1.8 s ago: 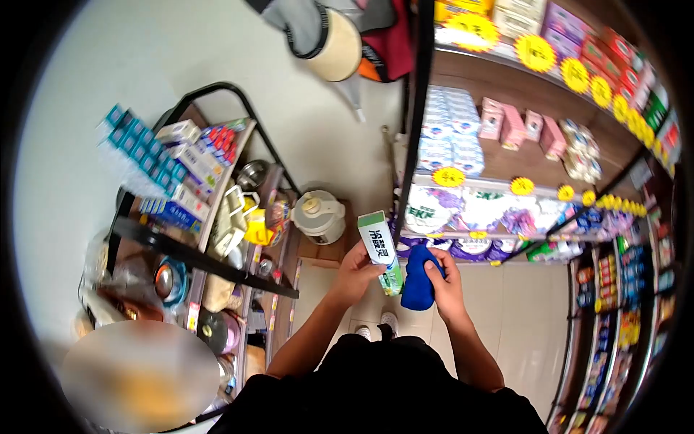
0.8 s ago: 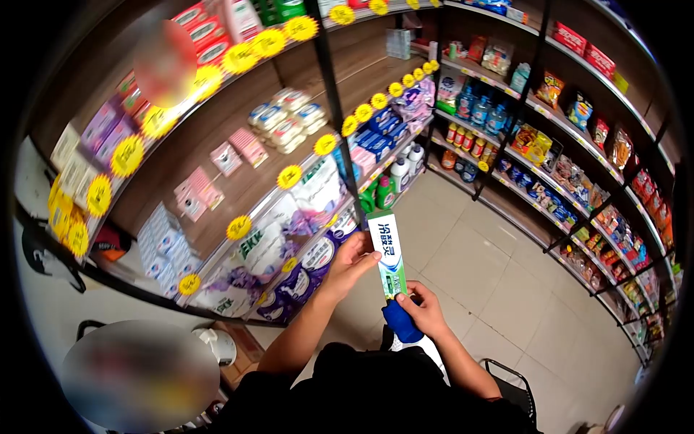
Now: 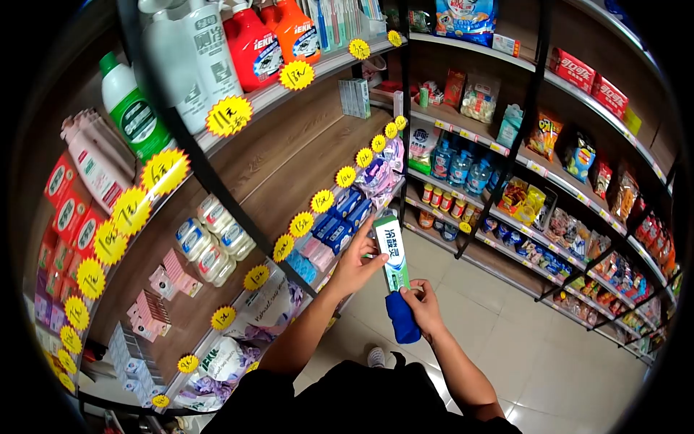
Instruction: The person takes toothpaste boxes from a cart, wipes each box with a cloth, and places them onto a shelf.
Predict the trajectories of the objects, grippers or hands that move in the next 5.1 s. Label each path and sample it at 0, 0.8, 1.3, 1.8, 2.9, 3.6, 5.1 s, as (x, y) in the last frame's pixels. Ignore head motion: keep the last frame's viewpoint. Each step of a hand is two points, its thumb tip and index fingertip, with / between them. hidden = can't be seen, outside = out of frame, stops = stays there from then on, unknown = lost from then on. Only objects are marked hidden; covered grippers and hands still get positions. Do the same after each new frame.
green and white toothpaste box: (393, 255) (404, 121) (381, 99) (372, 97) stops
blue cloth: (402, 318) (423, 157) (395, 124) (385, 122) (384, 119) (364, 119) (352, 131)
left hand: (386, 258)/(372, 218) (404, 120)/(396, 109) (381, 100)/(373, 90) (373, 100)/(364, 92) (371, 97)/(360, 91) (362, 112)/(351, 117) (359, 78)/(353, 84)
right hand: (404, 289)/(407, 285) (414, 139)/(414, 137) (384, 109)/(388, 106) (371, 109)/(379, 108) (369, 105)/(376, 103) (364, 110)/(360, 109) (364, 69)/(354, 80)

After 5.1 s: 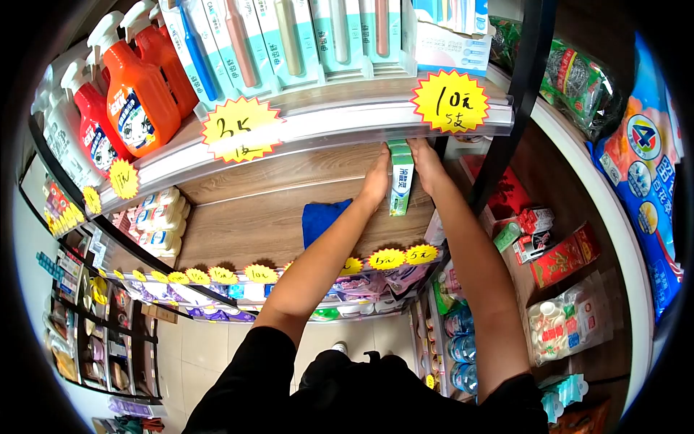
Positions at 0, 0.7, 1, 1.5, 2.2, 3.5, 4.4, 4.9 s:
left hand: (383, 147)/(385, 146) (379, 151)/(387, 153) (384, 160)/(395, 162) (384, 164)/(406, 169) (386, 164)/(406, 168) (383, 167)/(401, 169) (381, 170)/(391, 173) (321, 212)/(310, 195)
right hand: (419, 129)/(402, 138) (418, 143)/(409, 152) (402, 154)/(395, 162) (399, 158)/(393, 173) (397, 156)/(392, 170) (415, 149)/(399, 173) (418, 145)/(407, 167) (349, 217)/(351, 214)

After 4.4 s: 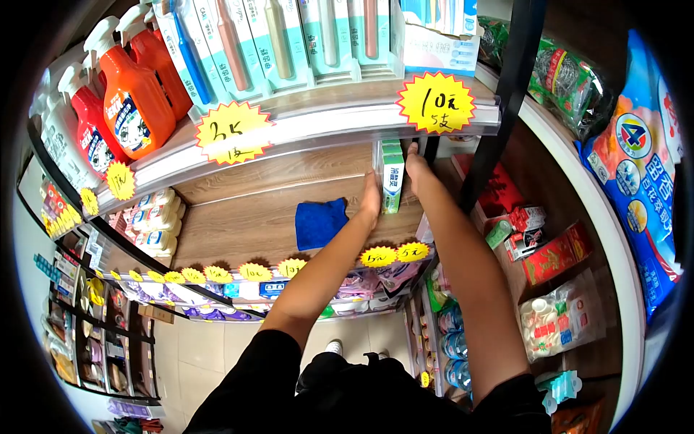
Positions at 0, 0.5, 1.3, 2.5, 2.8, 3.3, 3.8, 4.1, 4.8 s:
blue cloth: (320, 222) (323, 224) (263, 259) (145, 410) (129, 398) (94, 349) (82, 313) (76, 285) (73, 239)
left hand: (372, 169)/(382, 172) (314, 211)/(303, 195) (260, 250)/(263, 239) (141, 416)/(145, 416) (123, 398)/(125, 395) (90, 350)/(92, 350) (80, 327)/(83, 327) (76, 317)/(77, 317) (74, 294)/(76, 295)
right hand: (409, 144)/(398, 166) (340, 216)/(342, 213) (291, 260)/(306, 236) (140, 403)/(141, 399) (121, 392)/(124, 390) (89, 343)/(92, 345) (81, 308)/(83, 308) (75, 278)/(79, 278) (76, 241)/(76, 238)

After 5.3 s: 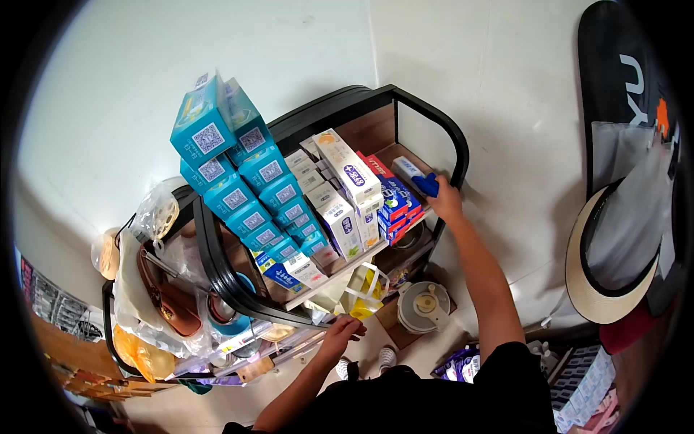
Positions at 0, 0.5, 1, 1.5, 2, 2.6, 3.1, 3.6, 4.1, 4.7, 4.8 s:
blue cloth: (427, 184) (445, 312) (388, 427) outside hidden hidden hidden hidden hidden hidden hidden
green and white toothpaste box: (413, 175) (426, 278) (421, 383) outside outside hidden hidden hidden hidden hidden hidden
left hand: (355, 322)/(361, 325) (414, 318)/(413, 294) (391, 394)/(409, 396) outside outside unknown
right hand: (428, 197)/(436, 180) (432, 320)/(447, 311) (373, 432)/(390, 428) outside unknown

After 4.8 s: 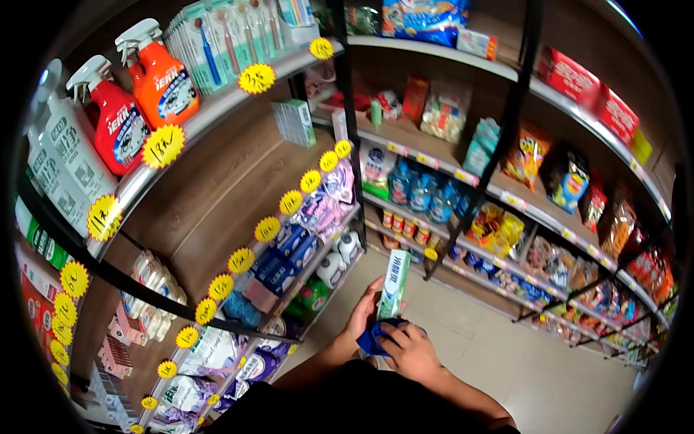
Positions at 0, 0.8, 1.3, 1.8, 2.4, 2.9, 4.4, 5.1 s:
blue cloth: (377, 337) (375, 184) (374, 188) (374, 183) (365, 195) (362, 181) (369, 183) (370, 186)
green and white toothpaste box: (394, 290) (354, 221) (350, 183) (336, 173) (323, 166) (317, 130) (312, 122) (311, 122)
left hand: (373, 292)/(385, 277) (357, 234)/(348, 216) (353, 186)/(343, 182) (332, 179)/(339, 169) (315, 170)/(323, 164) (324, 137)/(313, 129) (319, 128)/(305, 126) (317, 127)/(304, 125)
right hand: (388, 356)/(380, 340) (376, 182)/(369, 184) (380, 197)/(373, 183) (380, 191)/(376, 179) (363, 179)/(358, 168) (354, 168)/(352, 167) (359, 176)/(355, 177) (359, 178)/(355, 179)

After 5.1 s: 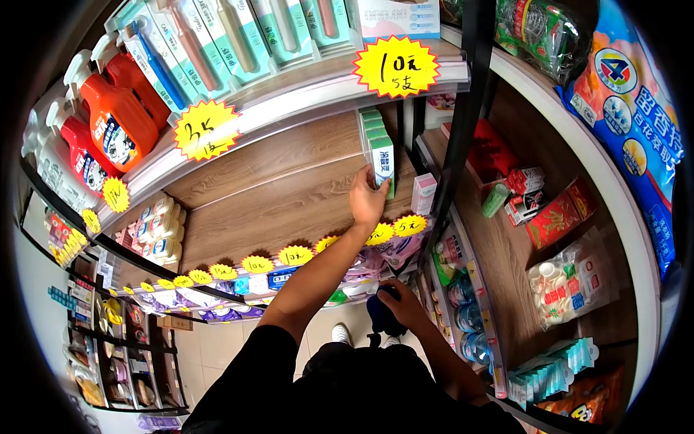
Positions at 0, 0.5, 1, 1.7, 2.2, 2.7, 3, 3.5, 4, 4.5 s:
blue cloth: (384, 311) (384, 312) (385, 295) (240, 387) (188, 423) (144, 394) (128, 374) (107, 351) (85, 301) (72, 274)
left hand: (387, 180)/(371, 166) (388, 182)/(365, 165) (377, 274)/(372, 262) (229, 391)/(227, 378) (175, 427)/(174, 422) (139, 394)/(138, 393) (124, 375)/(125, 375) (105, 352)/(106, 351) (99, 339)/(100, 338) (95, 326)/(97, 325)
right hand: (379, 295)/(381, 285) (379, 295)/(382, 286) (384, 302)/(391, 276) (253, 382)/(248, 373) (192, 409)/(189, 414) (140, 389)/(142, 391) (122, 360)/(125, 370) (103, 349)/(106, 349) (82, 300)/(84, 296) (72, 277)/(72, 274)

